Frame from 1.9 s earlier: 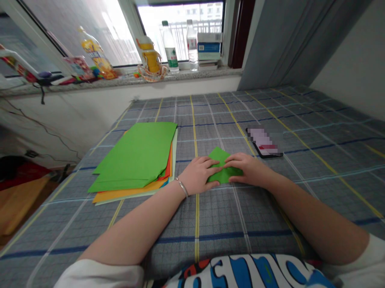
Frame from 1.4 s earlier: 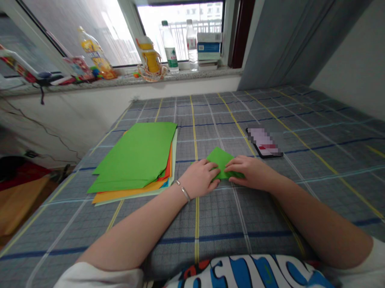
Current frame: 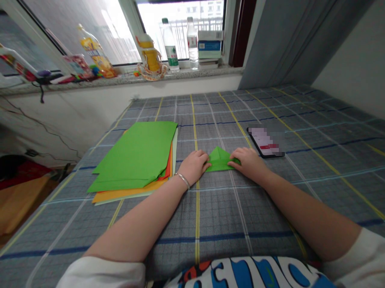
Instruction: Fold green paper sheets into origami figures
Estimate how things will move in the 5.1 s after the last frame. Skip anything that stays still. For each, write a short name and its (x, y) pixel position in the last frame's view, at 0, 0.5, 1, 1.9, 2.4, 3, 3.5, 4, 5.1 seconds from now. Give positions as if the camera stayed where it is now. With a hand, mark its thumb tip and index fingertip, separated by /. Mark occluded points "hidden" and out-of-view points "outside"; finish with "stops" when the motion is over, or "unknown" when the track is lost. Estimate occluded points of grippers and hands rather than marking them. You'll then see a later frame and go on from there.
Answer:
left hand: (210, 164)/(207, 163) (210, 162)/(209, 161) (221, 169)/(219, 156) (196, 171)/(206, 159) (204, 164)/(206, 157) (224, 183)/(230, 167) unknown
right hand: (228, 163)/(231, 161) (228, 163)/(231, 161) (228, 162)/(231, 160) (228, 162)/(231, 160) (228, 162)/(231, 161) (232, 160)/(234, 159) (249, 159)/(245, 156) (231, 170)/(229, 171) (234, 168)/(229, 172)

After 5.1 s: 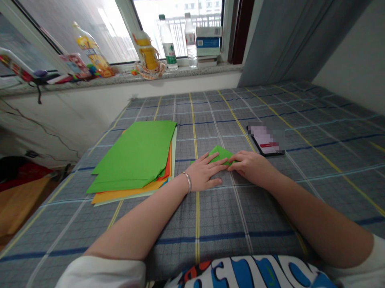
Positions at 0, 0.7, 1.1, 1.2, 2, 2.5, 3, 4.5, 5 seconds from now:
left hand: (222, 183)/(227, 168) (222, 182)/(229, 170) (222, 182)/(228, 170) (221, 181)/(228, 170) (217, 177)/(223, 172) (212, 176)/(210, 174) (198, 174)/(196, 176) (215, 154)/(216, 145) (219, 174)/(221, 165)
right hand: (234, 168)/(229, 171) (246, 165)/(242, 170) (253, 165)/(248, 169) (255, 165)/(250, 170) (228, 168)/(228, 166) (228, 168)/(228, 165) (229, 168)/(229, 165) (226, 167)/(222, 158) (228, 168)/(227, 166)

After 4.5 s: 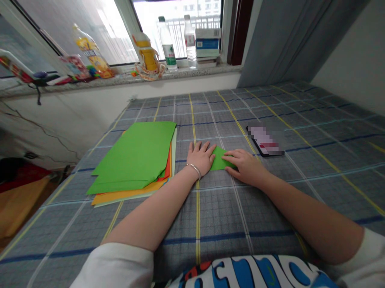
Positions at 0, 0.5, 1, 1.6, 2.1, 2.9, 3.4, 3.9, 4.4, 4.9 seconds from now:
left hand: (215, 155)/(216, 146) (219, 174)/(221, 165) (217, 163)/(216, 161) (214, 165)/(218, 160) (221, 171)/(219, 157) (212, 174)/(216, 171) (220, 168)/(214, 168) (215, 163)/(211, 160) (221, 171)/(232, 167) (223, 175)/(232, 169)
right hand: (226, 168)/(222, 159) (228, 168)/(227, 166) (230, 162)/(228, 162) (231, 163)/(228, 165) (225, 169)/(224, 159) (234, 171)/(230, 174) (231, 164)/(234, 167) (234, 160)/(238, 159) (239, 156)/(239, 157) (241, 161)/(242, 161)

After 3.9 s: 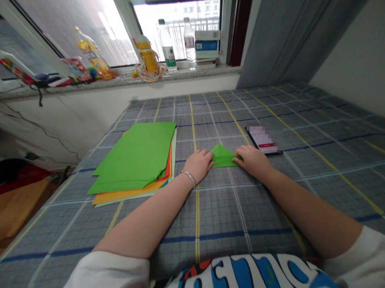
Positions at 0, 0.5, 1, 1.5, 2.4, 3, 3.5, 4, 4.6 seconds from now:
left hand: (214, 163)/(210, 160) (220, 170)/(231, 167) (222, 174)/(231, 169) (206, 170)/(208, 171) (215, 167)/(217, 164) (220, 162)/(214, 164) (207, 158)/(205, 158) (206, 157)/(203, 158) (209, 161)/(210, 160)
right hand: (233, 159)/(236, 158) (237, 156)/(237, 156) (240, 160)/(241, 161) (242, 166)/(244, 167) (225, 169)/(223, 164) (226, 160)/(225, 161) (243, 151)/(238, 150) (248, 148)/(240, 147) (227, 163)/(226, 162)

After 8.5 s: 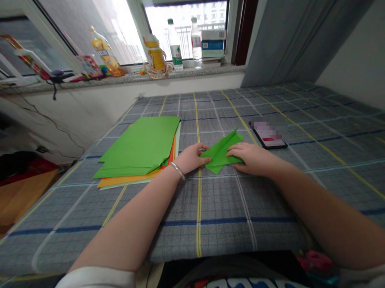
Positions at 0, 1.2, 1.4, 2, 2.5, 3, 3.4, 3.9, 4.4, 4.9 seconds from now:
folded green origami paper: (222, 153) (226, 150) (227, 149) (226, 143) (225, 143) (224, 145) (225, 144) (224, 146) (225, 147) (226, 145)
left hand: (210, 161)/(210, 153) (212, 166)/(213, 161) (213, 166)/(212, 161) (209, 166)/(215, 157) (212, 169)/(218, 170) (206, 171)/(212, 173) (209, 171)/(214, 172) (209, 171)/(213, 173) (213, 168)/(215, 168) (219, 161)/(221, 155)
right hand: (235, 164)/(227, 157) (218, 165)/(221, 166) (219, 164)/(221, 166) (220, 164)/(216, 163) (223, 164)/(218, 167) (227, 167)/(219, 170) (228, 167)/(217, 171) (233, 165)/(224, 170) (237, 155)/(230, 158) (232, 154)/(228, 151)

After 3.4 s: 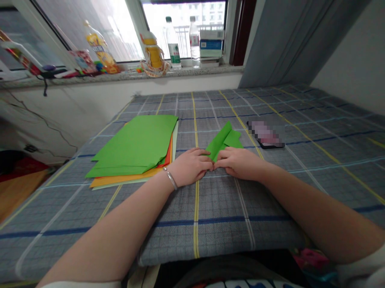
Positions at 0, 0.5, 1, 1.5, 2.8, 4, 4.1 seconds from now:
left hand: (207, 170)/(212, 172) (206, 170)/(210, 172) (210, 167)/(212, 167) (217, 160)/(219, 155) (225, 171)/(226, 165) (224, 168)/(223, 151) (222, 163)/(221, 143)
right hand: (225, 166)/(214, 170) (231, 164)/(221, 170) (235, 154)/(228, 157) (229, 153)/(225, 150) (232, 151)/(230, 140) (241, 130)/(232, 131) (242, 128)/(231, 129)

